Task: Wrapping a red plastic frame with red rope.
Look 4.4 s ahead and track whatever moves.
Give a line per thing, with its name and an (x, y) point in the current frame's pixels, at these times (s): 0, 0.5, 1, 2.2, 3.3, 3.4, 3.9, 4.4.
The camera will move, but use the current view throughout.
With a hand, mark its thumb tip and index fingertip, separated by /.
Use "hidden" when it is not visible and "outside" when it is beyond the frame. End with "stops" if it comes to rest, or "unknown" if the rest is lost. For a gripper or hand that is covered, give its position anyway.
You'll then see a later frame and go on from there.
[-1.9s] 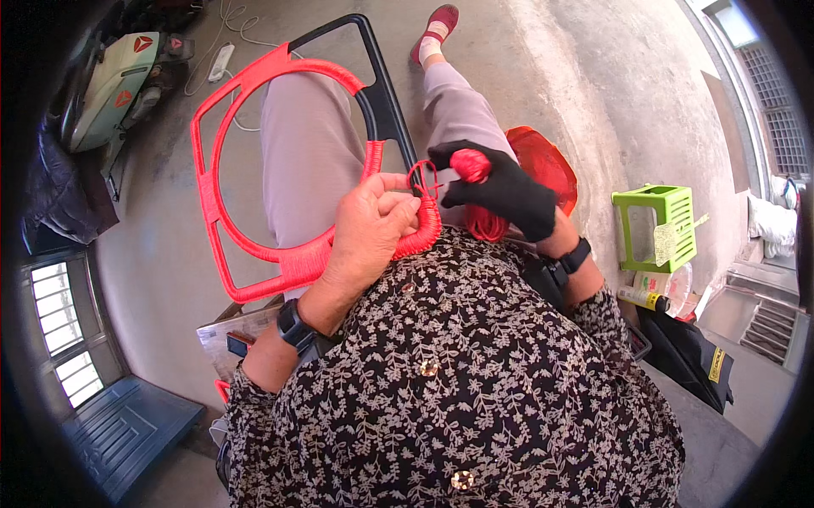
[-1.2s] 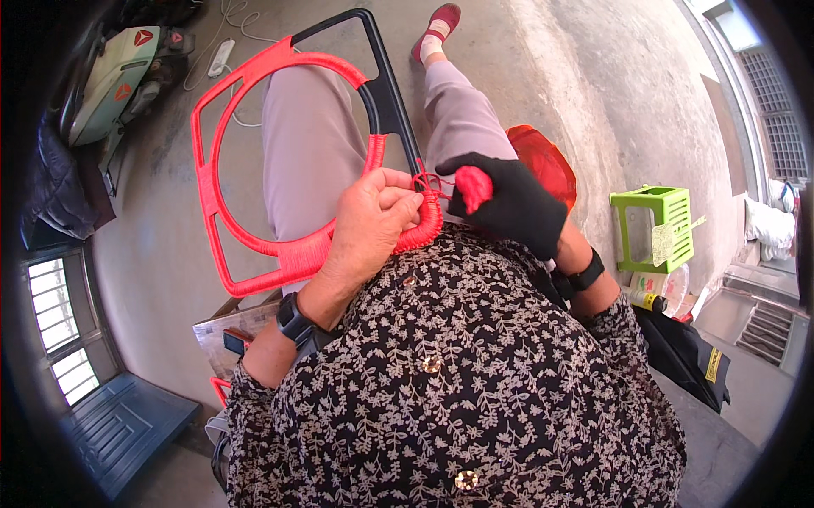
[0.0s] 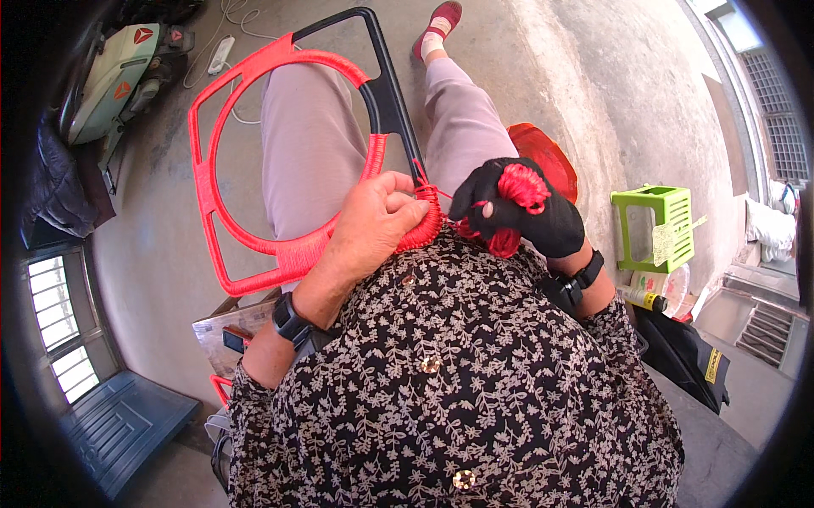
bundle of red rope: (515, 206) (522, 216) (492, 226) (507, 241) stops
left hand: (423, 204)/(418, 193) (426, 198)/(420, 194) (412, 179)/(422, 192) (430, 194)/(435, 207) (426, 196)/(433, 209) (427, 200)/(439, 200) (432, 245)/(410, 185) (432, 237)/(414, 181)
right hand: (478, 220)/(486, 218) (471, 200)/(476, 210) (501, 230)/(493, 202) (446, 194)/(446, 179) (450, 203)/(433, 184) (447, 202)/(436, 186) (444, 181)/(442, 164) (445, 235)/(439, 175)

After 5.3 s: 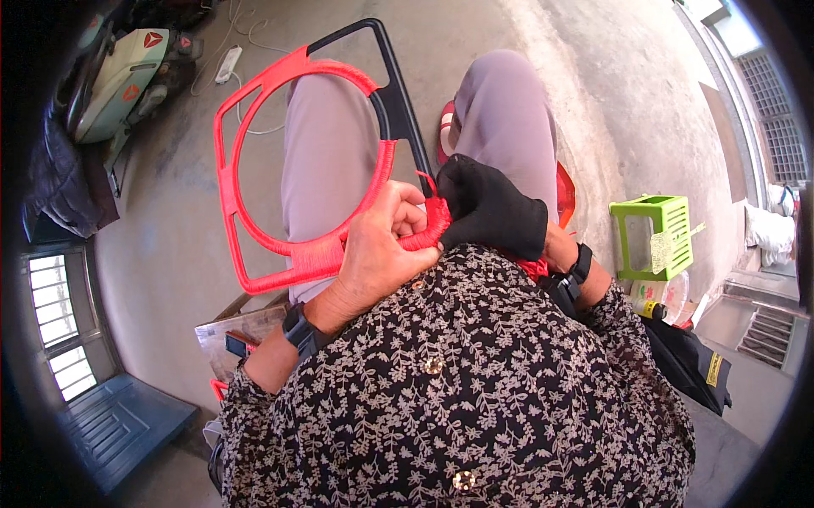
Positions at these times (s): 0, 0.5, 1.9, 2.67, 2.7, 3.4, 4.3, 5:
bundle of red rope: (530, 267) (530, 267) (530, 267) (530, 267) (530, 267) (509, 239) (417, 205) (518, 156)
left hand: (431, 245)/(418, 203) (435, 194)/(448, 204) (433, 187)/(450, 198) (435, 202)/(435, 212) (433, 204)/(430, 212) (397, 168)/(409, 188) (393, 157)/(423, 174) (395, 169)/(407, 159)
right hand: (445, 243)/(445, 197) (499, 144)/(459, 153) (494, 146)/(487, 161) (484, 162)/(475, 171) (483, 160)/(473, 171) (509, 261)/(526, 239) (510, 143)/(494, 131) (504, 155)/(511, 130)

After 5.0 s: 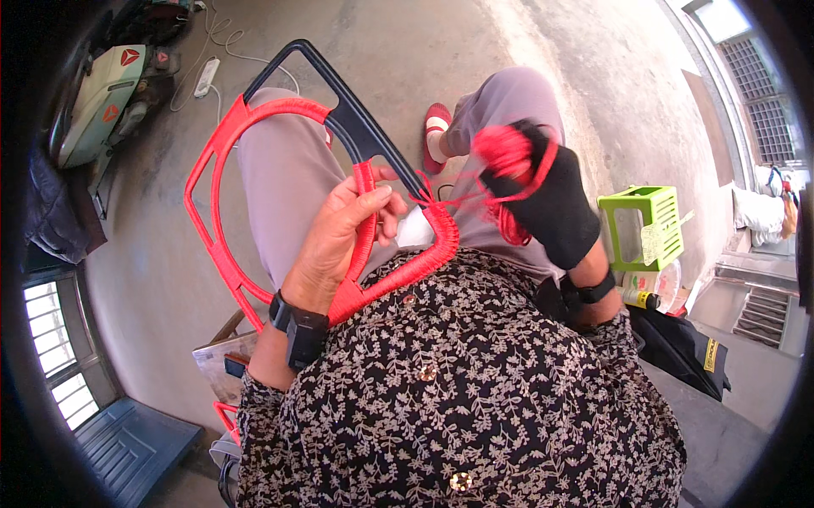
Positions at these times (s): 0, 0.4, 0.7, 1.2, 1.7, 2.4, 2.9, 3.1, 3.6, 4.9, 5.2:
black plastic frame partly wrapped in red rope: (305, 197) (306, 200) (309, 196) (311, 197) (312, 203) (301, 202) (260, 220) (255, 223) (251, 222) (259, 233) (266, 228)
bundle of red rope: (507, 171) (619, 158) (556, 195) (522, 206) (508, 186) (561, 212) (520, 205) (503, 203) hidden (481, 193) (481, 193)
orange bag: (557, 189) (557, 189) (557, 189) (557, 189) (557, 189) (557, 189) (557, 189) (557, 189) (529, 187) (551, 178) (554, 167)
left hand: (380, 186)/(392, 175) (397, 199)/(402, 190) (401, 205)/(416, 201) (400, 196)/(416, 193) (401, 206)/(413, 212) (323, 181)/(357, 186) (259, 203)/(307, 203) (256, 209)/(301, 215) (270, 216)/(302, 224) (286, 230)/(308, 226) (287, 204)/(296, 200)
right hand: (492, 168)/(498, 140) (639, 138)/(628, 129) (544, 160)/(532, 157) (516, 177)/(500, 172) (510, 134)/(505, 143) (560, 182)/(546, 184) (517, 253)/(518, 250) (491, 183)/(484, 177) (454, 210)/(454, 209) (515, 205)/(513, 201) (510, 166)/(505, 167)

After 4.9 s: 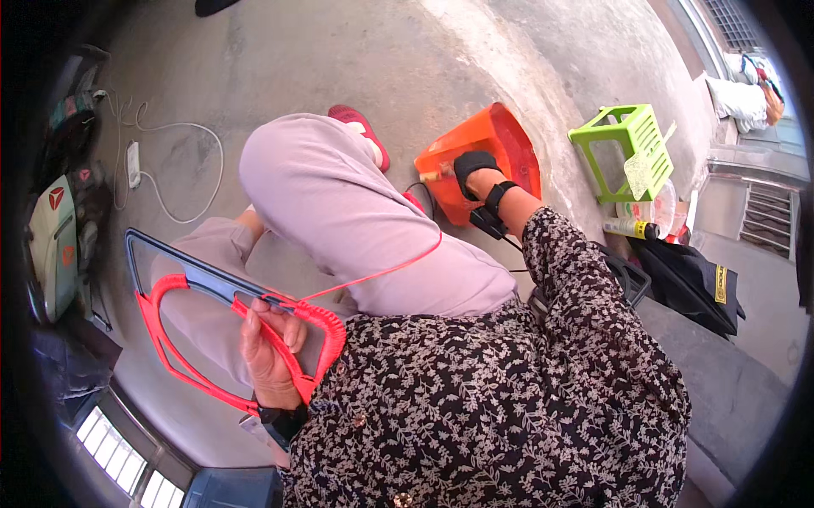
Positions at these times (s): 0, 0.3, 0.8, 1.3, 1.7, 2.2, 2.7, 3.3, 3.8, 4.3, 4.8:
black plastic frame partly wrapped in red rope: (226, 325) (231, 319) (236, 300) (254, 276) (254, 258) (256, 257) (259, 268) (261, 267) (257, 274) (252, 277) (183, 387)
small knife with yellow handle: hidden (423, 136) (416, 120) (395, 121) (427, 114) (434, 156) (398, 272) (390, 262) (480, 113) (418, 176) (431, 155)
orange bag: (481, 163) (444, 198) stops
left hand: (245, 315)/(261, 304) (235, 295)/(244, 284) (253, 281)/(232, 274) (349, 273)/(336, 224) (358, 253)/(361, 251) (364, 275)/(367, 267) (357, 273)/(350, 266) (371, 273)/(359, 271) (301, 284)/(300, 286) (284, 291)/(304, 275) (136, 439)/(141, 446)
right hand: (471, 180)/(469, 175) (445, 150)/(442, 151) (421, 136)/(410, 136) (410, 153)/(403, 141) (422, 118)/(410, 115) (440, 175)/(431, 167) (413, 269)/(419, 269) (404, 258)/(408, 253) (474, 100)/(458, 103) (452, 143)/(434, 143) (419, 193)/(405, 187)

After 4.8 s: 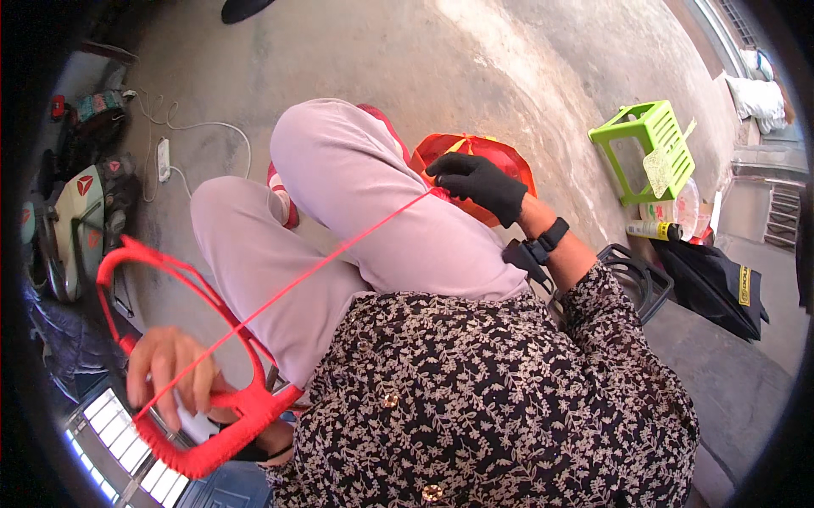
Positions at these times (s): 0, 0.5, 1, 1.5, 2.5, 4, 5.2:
black plastic frame partly wrapped in red rope: (193, 349) (245, 277) (266, 261) (271, 258) (272, 257) (258, 276) (258, 275)
bundle of red rope: (440, 192) (451, 121) (441, 84) (303, 181) (434, 156) (380, 241) (420, 262)
left hand: (136, 393)/(139, 399) (259, 237)/(278, 246) (323, 226)/(338, 228) (311, 230)/(342, 211) (358, 249)/(350, 210) (327, 296)/(333, 282) (356, 263)/(366, 258)
right hand: (444, 183)/(430, 177) (474, 130)/(455, 124) (476, 110)/(477, 71) (361, 223)/(318, 214) (445, 139)/(422, 126) (371, 277)/(376, 253) (389, 284)/(390, 265)

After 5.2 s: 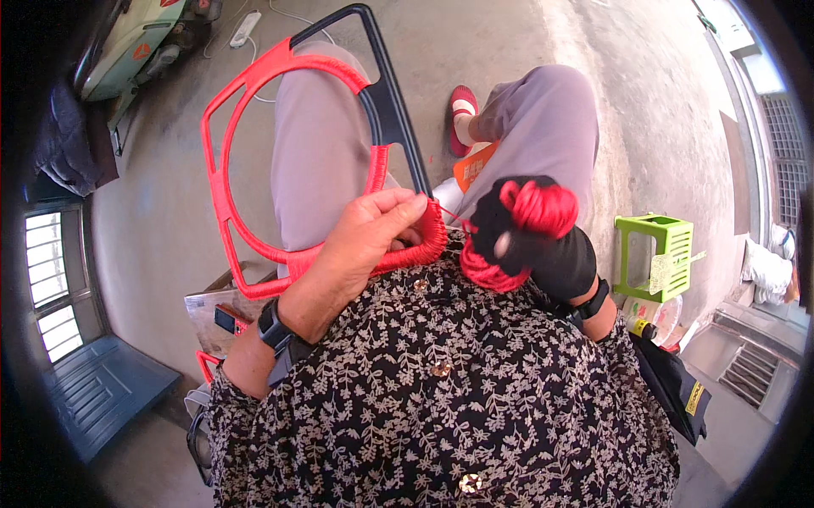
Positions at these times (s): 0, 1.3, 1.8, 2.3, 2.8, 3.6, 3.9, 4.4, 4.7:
bundle of red rope: (521, 231) (403, 210) (415, 166) (470, 181) (563, 186) (523, 226) (541, 212) (587, 208) (504, 216)
left hand: (425, 205)/(431, 208) (409, 215)/(399, 181) (394, 206)/(357, 149) (429, 213)/(423, 180) (433, 209)/(437, 199) (417, 190)/(431, 194) (421, 192)/(433, 197) (414, 184)/(427, 184) (418, 185)/(434, 187)
right hand: (483, 237)/(482, 221) (431, 192)/(427, 125) (408, 202)/(396, 148) (476, 198)/(493, 165) (562, 176)/(571, 152) (496, 223)/(486, 209) (524, 192)/(532, 177) (567, 192)/(564, 173) (478, 196)/(457, 181)

